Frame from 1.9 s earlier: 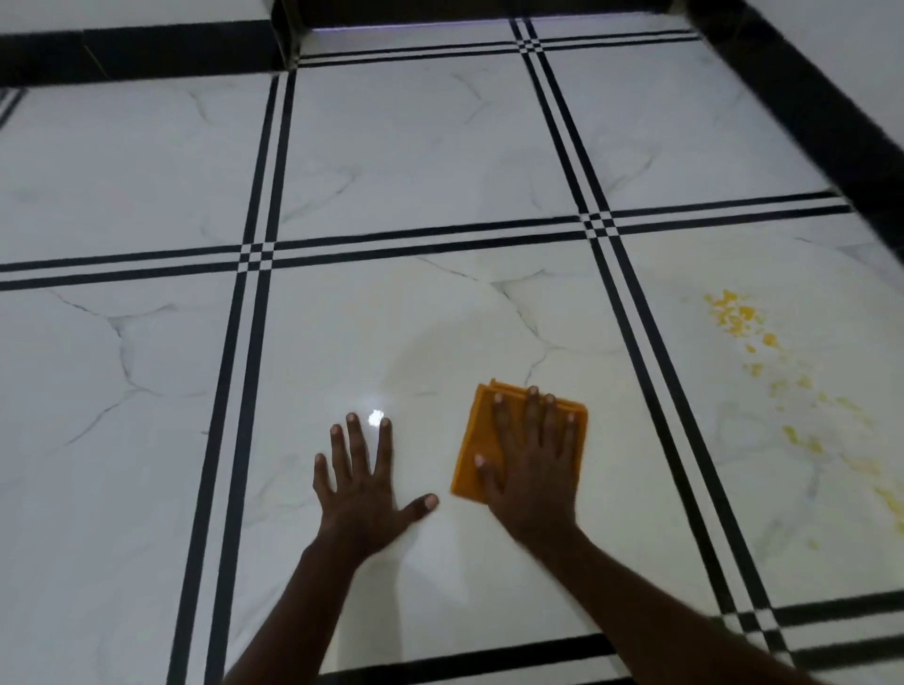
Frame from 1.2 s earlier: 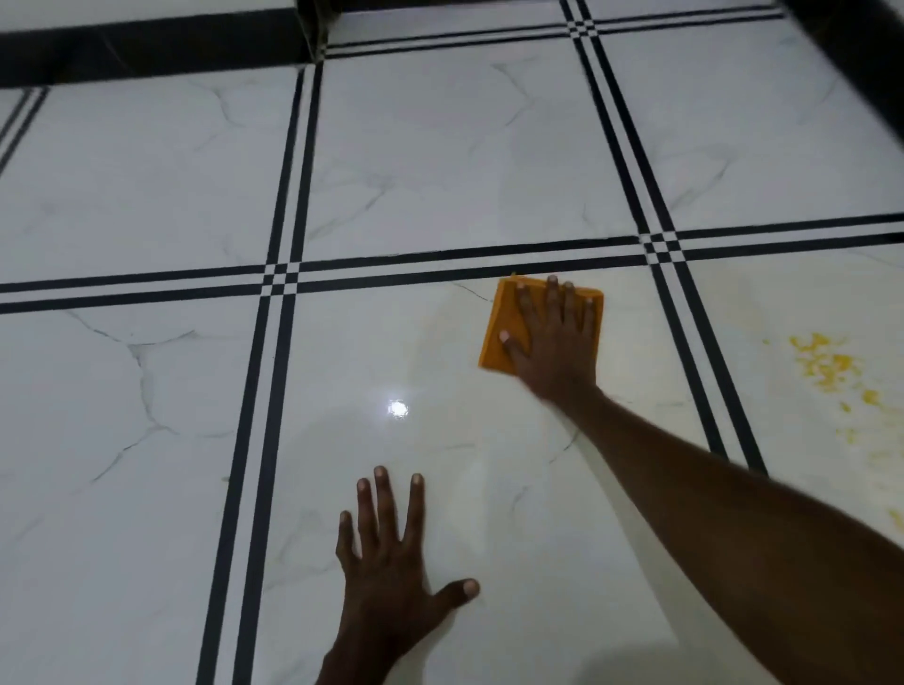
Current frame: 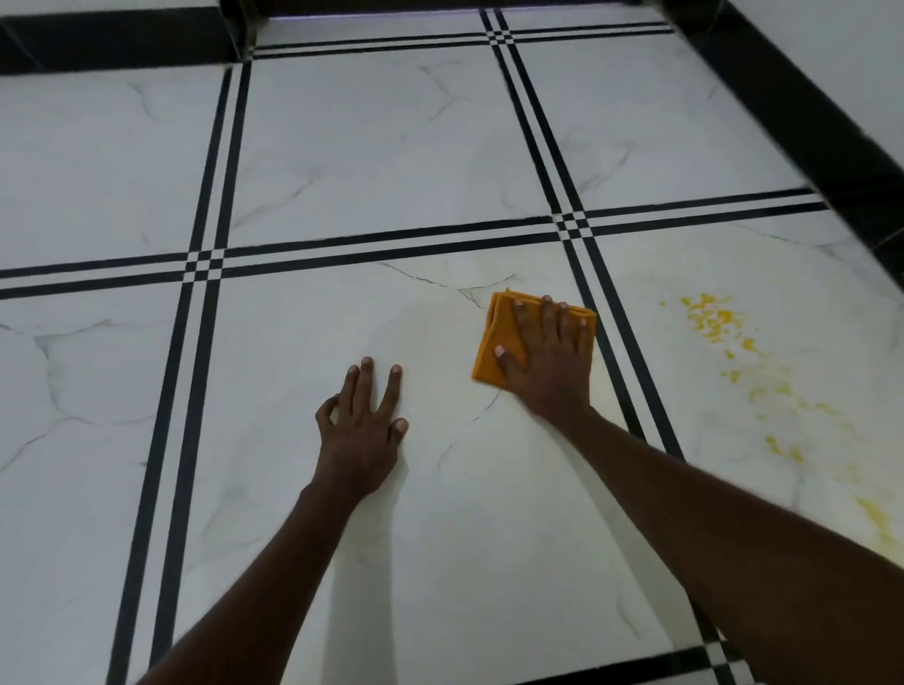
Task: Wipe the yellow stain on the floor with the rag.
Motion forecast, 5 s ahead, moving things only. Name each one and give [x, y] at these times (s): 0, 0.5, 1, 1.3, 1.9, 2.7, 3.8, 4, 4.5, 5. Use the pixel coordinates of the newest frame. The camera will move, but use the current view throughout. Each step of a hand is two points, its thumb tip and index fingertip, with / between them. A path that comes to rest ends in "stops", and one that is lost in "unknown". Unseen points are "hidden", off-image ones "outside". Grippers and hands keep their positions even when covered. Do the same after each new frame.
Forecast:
orange rag: [535, 346] [538, 345] [577, 284] [571, 385] [611, 376] [728, 353] [885, 450] [786, 440] [868, 549] [878, 531]
left hand: [398, 420]/[392, 375] [396, 420]/[388, 384] [405, 419]/[395, 363] [462, 389]/[448, 343] [547, 424]/[512, 341] [554, 423]/[534, 321] [647, 435]/[637, 332] [645, 433]/[636, 331] [650, 431]/[637, 335] [622, 444]/[619, 363]
right hand: [504, 348]/[528, 305] [560, 327]/[576, 317] [578, 330]/[582, 313] [539, 397]/[545, 354] [572, 386]/[584, 337] [693, 330]/[734, 315] [852, 419]/outside [748, 406]/[807, 401] [819, 501]/[895, 510] [842, 493]/outside

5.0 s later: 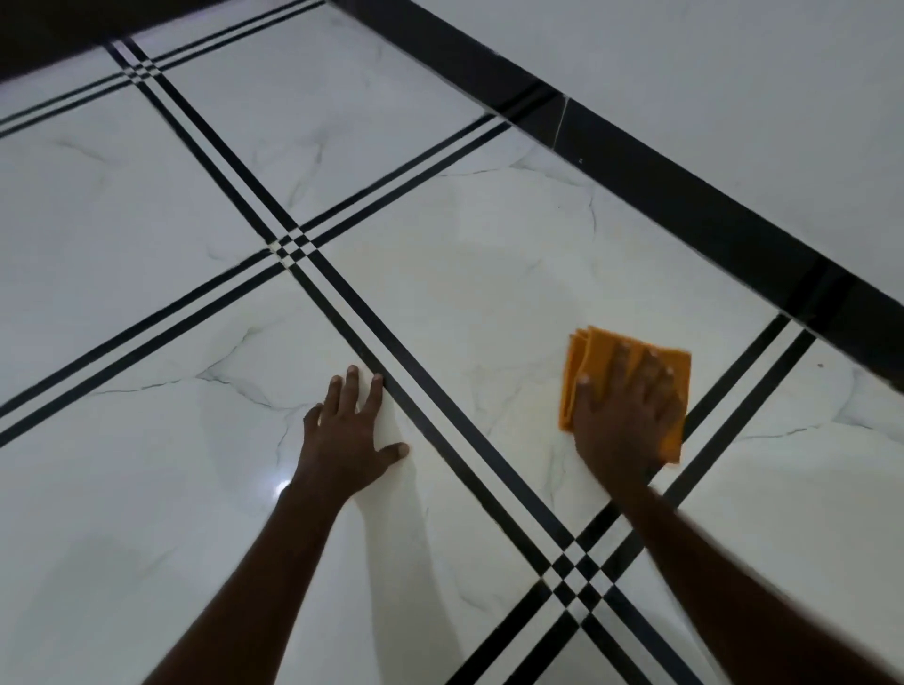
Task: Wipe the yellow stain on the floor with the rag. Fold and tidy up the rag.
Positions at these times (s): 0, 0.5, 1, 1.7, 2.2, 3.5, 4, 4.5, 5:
orange rag: [626, 394] [631, 364] [570, 378] [535, 350] [518, 327] hidden hidden hidden hidden
left hand: [410, 442]/[375, 368] [413, 457]/[370, 367] [416, 465]/[373, 370] [372, 477]/[346, 388] [374, 441]/[350, 398] unknown
right hand: [591, 379]/[634, 351] [597, 353]/[636, 325] [539, 380]/[570, 338] [524, 371]/[551, 341] [543, 330]/[543, 332] unknown

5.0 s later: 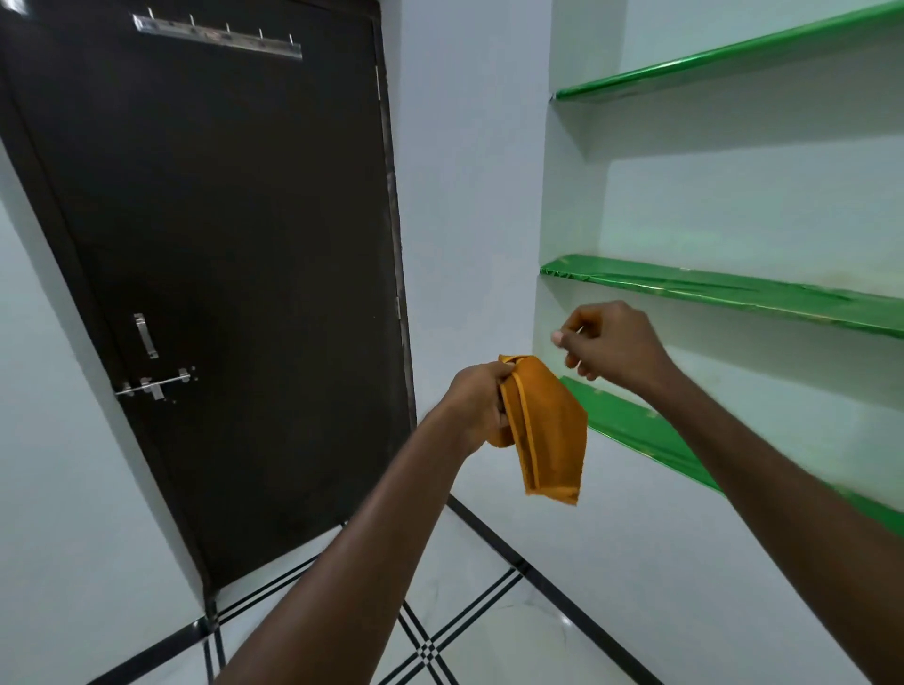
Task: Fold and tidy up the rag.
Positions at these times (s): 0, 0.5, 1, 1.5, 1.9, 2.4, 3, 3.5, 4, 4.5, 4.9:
orange rag: [545, 427] [572, 408] [613, 403] [641, 393] [642, 407] [621, 383] [625, 353] [631, 332] [638, 339] [619, 373] [645, 373]
left hand: [511, 364]/[513, 377] [549, 363]/[560, 370] [600, 362]/[596, 358] [606, 361]/[603, 358] [593, 353]/[572, 348] [518, 333]/[488, 320] [521, 300]/[510, 291] [516, 278]/[505, 274] [507, 275]/[500, 281] [513, 307]/[511, 319] [633, 302]/[623, 316]
right hand: [554, 335]/[562, 343] [557, 358]/[568, 355] [613, 350]/[617, 362] [672, 329]/[670, 352] [675, 331]/[683, 341] [706, 323]/[713, 318] [727, 297]/[741, 288] [742, 275]/[755, 269] [759, 281]/[765, 282] [713, 315]/[716, 321] [649, 301]/[645, 319]

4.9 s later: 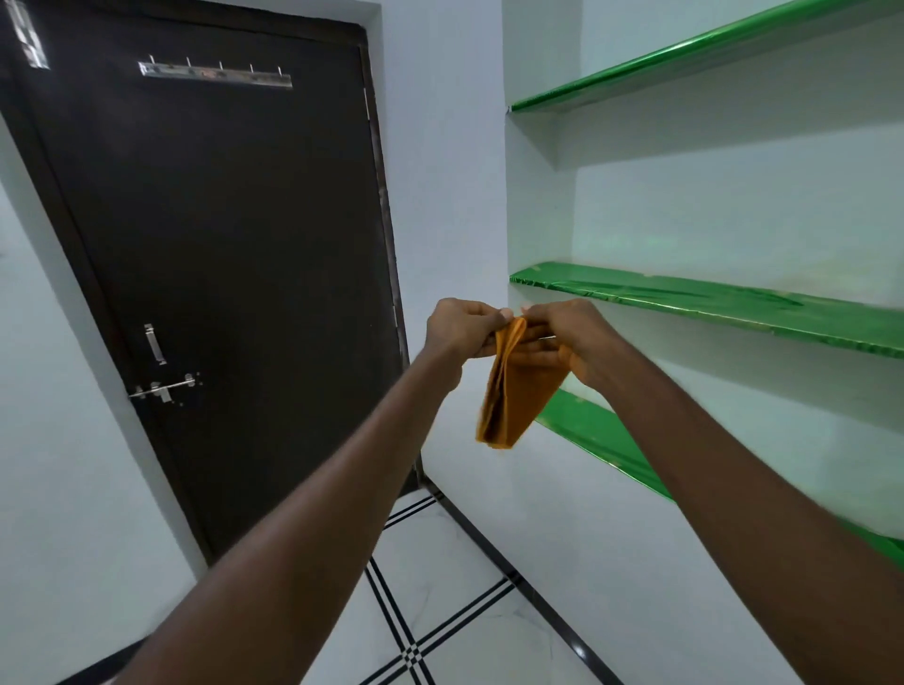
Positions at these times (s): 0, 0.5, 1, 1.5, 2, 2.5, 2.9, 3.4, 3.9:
orange rag: [520, 381] [528, 347] [479, 405] [451, 441] [222, 542] outside outside outside outside
left hand: [505, 312]/[503, 326] [514, 276]/[520, 277] [423, 343]/[431, 345] [378, 424]/[390, 429] [81, 554]/[108, 547] outside outside outside outside
right hand: [522, 311]/[518, 328] [634, 270]/[608, 303] [516, 355]/[484, 373] [444, 404]/[447, 411] [204, 499]/[227, 504] outside outside outside unknown

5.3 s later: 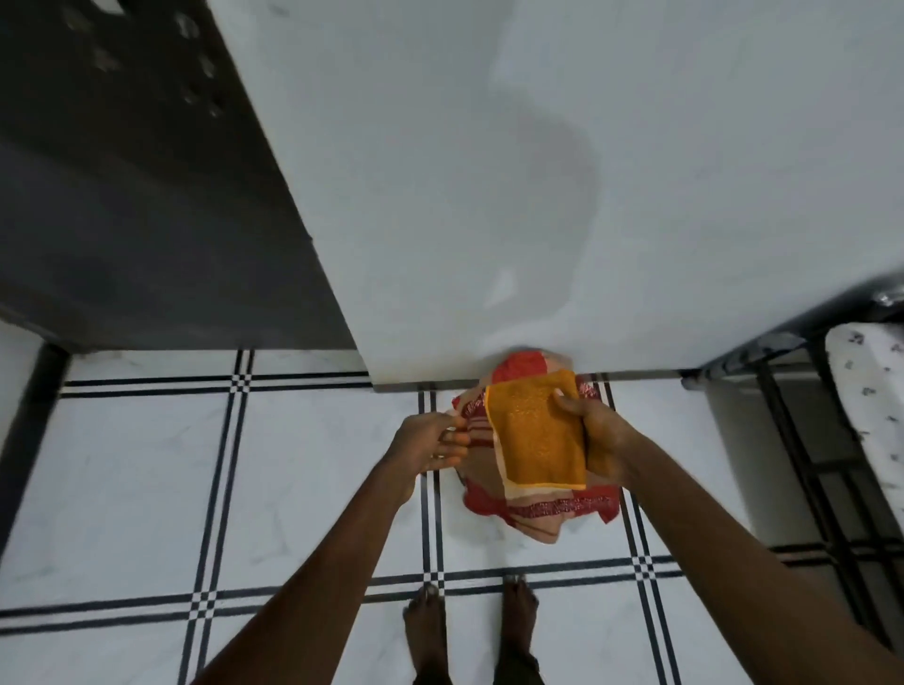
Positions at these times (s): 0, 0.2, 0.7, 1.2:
left hand: [455, 418]/[463, 429] [480, 425]/[476, 435] [496, 435]/[499, 431] [523, 422]/[517, 412]
right hand: [541, 396]/[539, 407] [531, 400]/[530, 410] [564, 439]/[560, 437] [574, 423]/[574, 425]

